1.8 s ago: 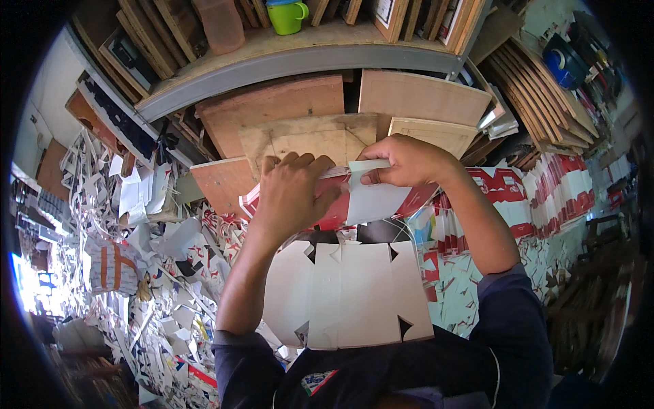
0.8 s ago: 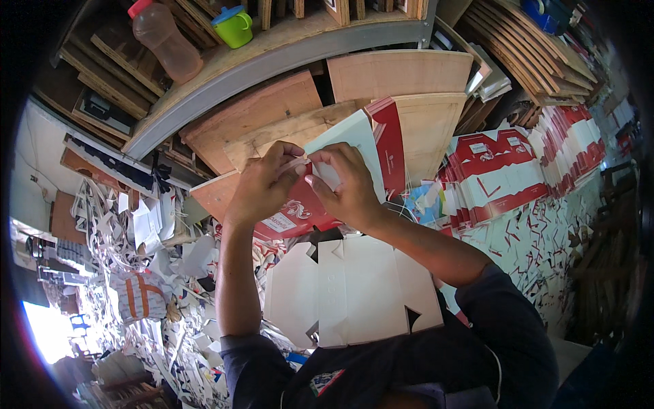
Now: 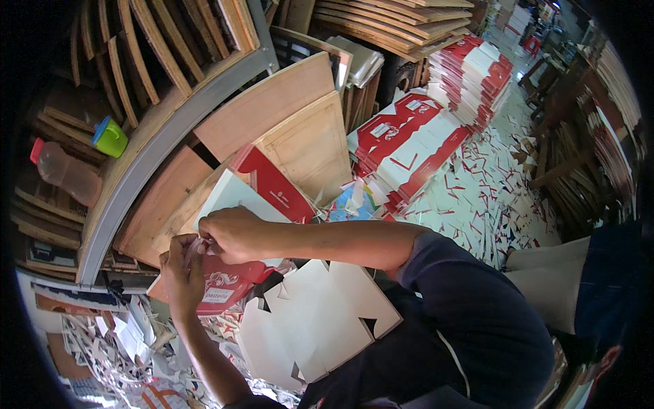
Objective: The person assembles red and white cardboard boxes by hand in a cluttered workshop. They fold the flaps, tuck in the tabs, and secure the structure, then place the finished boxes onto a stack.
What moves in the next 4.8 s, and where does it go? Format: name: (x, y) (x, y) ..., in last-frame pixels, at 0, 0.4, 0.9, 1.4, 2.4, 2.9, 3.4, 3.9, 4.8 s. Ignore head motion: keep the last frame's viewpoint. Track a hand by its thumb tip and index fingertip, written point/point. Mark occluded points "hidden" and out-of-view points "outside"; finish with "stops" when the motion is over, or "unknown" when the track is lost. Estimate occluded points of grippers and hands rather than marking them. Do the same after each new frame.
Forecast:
stack of red and white box blanks: (237, 233) (239, 226) (237, 228) (231, 250) (230, 240) (238, 246) (245, 235) (221, 219) (208, 254)
left hand: (198, 246)/(192, 240) (195, 242)/(188, 234) (203, 265)/(194, 243) (214, 260)/(199, 238) (206, 257)/(190, 237) (200, 306)/(178, 295) (188, 279)/(183, 272) (157, 279)/(164, 259) (182, 267)/(192, 248)
right hand: (214, 249)/(215, 238) (218, 260)/(213, 247) (219, 260)/(218, 252) (232, 253)/(232, 239) (268, 190)/(263, 147) (284, 214)/(278, 191) (285, 194)/(281, 190) (300, 199)/(289, 183) (253, 257)/(278, 255)

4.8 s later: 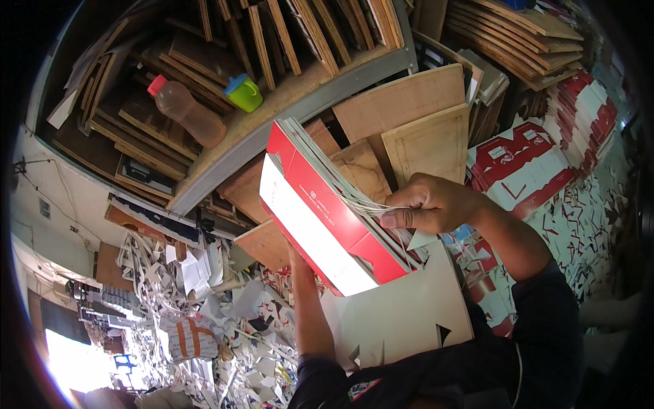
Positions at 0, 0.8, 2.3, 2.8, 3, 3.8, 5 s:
stack of red and white box blanks: (322, 220) (248, 265) (358, 215) (368, 208) (382, 202) (373, 204) (384, 206)
left hand: (285, 226)/(299, 212) (173, 302)/(181, 295) (295, 257)/(269, 243) (397, 215)/(376, 154) (398, 201)/(377, 156) (397, 175)/(374, 178) (395, 194)/(368, 180)
right hand: (384, 229)/(401, 236) (380, 110)/(371, 116) (408, 209)/(407, 188) (404, 209)/(403, 184) (420, 190)/(413, 160) (419, 174)/(424, 168) (418, 186)/(407, 186)

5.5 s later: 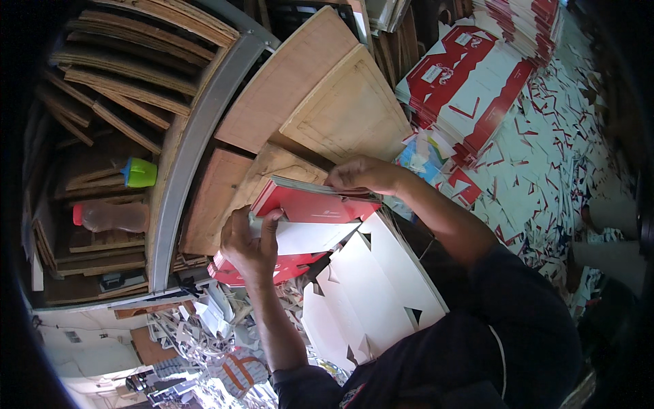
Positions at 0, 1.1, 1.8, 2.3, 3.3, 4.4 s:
stack of red and white box blanks: (286, 230) (288, 241) (272, 251) (276, 253) (269, 347) outside
left hand: (281, 211)/(252, 208) (299, 238)/(261, 228) (310, 212)/(273, 204) (305, 204)/(272, 200) (271, 404)/(250, 401) outside
right hand: (330, 185)/(325, 190) (350, 214)/(342, 214) (384, 137)/(378, 138) (372, 165)/(356, 138) (296, 271)/(277, 246) (255, 354)/(236, 343)

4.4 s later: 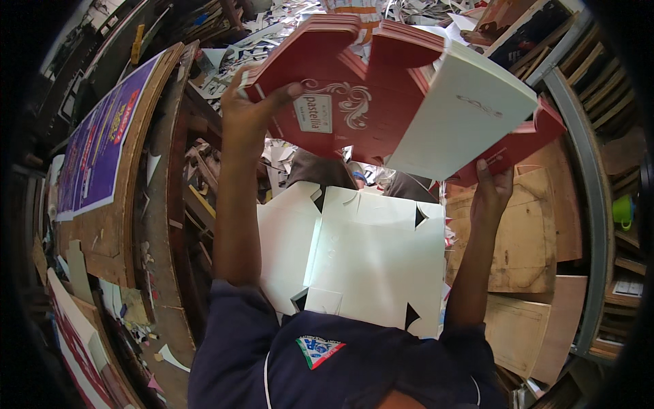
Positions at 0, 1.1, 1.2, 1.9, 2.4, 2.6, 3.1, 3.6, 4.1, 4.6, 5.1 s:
stack of red and white box blanks: (409, 107) (388, 125) (393, 125) (378, 120) (379, 128) (372, 127) (380, 139) (277, 29) (353, 104) (396, 134) (413, 60)
left hand: (302, 87)/(278, 66) (310, 129)/(300, 107) (310, 130)/(300, 107) (301, 132)/(286, 120) (297, 144)/(285, 126) (294, 152)/(279, 130) (296, 161)/(287, 140) (195, 141)/(179, 128) (261, 148)/(258, 140) (314, 143)/(298, 140) (353, 48)/(339, 44)
right hand: (482, 161)/(499, 143) (480, 163)/(473, 145) (476, 163)/(469, 146) (472, 146)/(473, 152) (470, 144)/(474, 137) (472, 164)/(476, 143) (422, 173)/(436, 162) (404, 39)/(407, 27) (436, 124)/(429, 101) (468, 142)/(467, 127) (502, 64)/(502, 32)

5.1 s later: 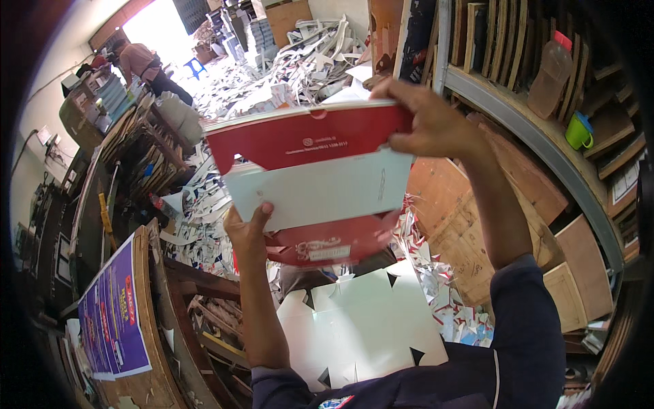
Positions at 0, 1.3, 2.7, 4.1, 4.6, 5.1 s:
stack of red and white box blanks: (317, 184) (311, 218) (312, 229) (308, 223) (271, 229) (302, 248)
bunch of red cardboard offcuts: hidden hidden (362, 174) (399, 156) hidden hidden
left hand: (269, 199)/(261, 190) (324, 179)/(294, 169) (333, 192)/(277, 191) (270, 155)/(247, 179) (155, 171)/(178, 186) (199, 276)/(215, 248)
right hand: (389, 136)/(376, 103) (328, 183)/(329, 164) (326, 208)/(336, 154) (401, 156)/(395, 145) (407, 195)/(411, 153) (395, 230)/(390, 202)

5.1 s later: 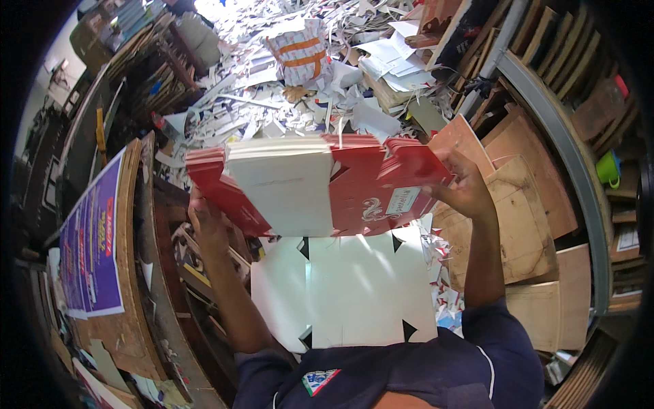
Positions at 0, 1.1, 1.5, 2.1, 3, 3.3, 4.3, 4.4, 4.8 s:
stack of red and white box blanks: (319, 186) (318, 181) (315, 176) (301, 182) (302, 177) (304, 177) (307, 184) (309, 184) (313, 167)
left hand: (190, 204)/(213, 173) (334, 177)/(301, 113) (330, 158)/(309, 123) (324, 156)/(302, 117) (329, 154)/(307, 118) (329, 160)/(309, 130) (327, 181)/(308, 158) (327, 176)/(307, 156) (329, 163)/(312, 141)
right hand: (423, 190)/(423, 159) (421, 167)/(430, 151) (358, 166)/(365, 116) (318, 126)/(324, 119) (349, 126)/(336, 90) (344, 129)/(345, 128) (343, 145)/(341, 159) (345, 158)/(338, 159) (353, 165)/(348, 152)

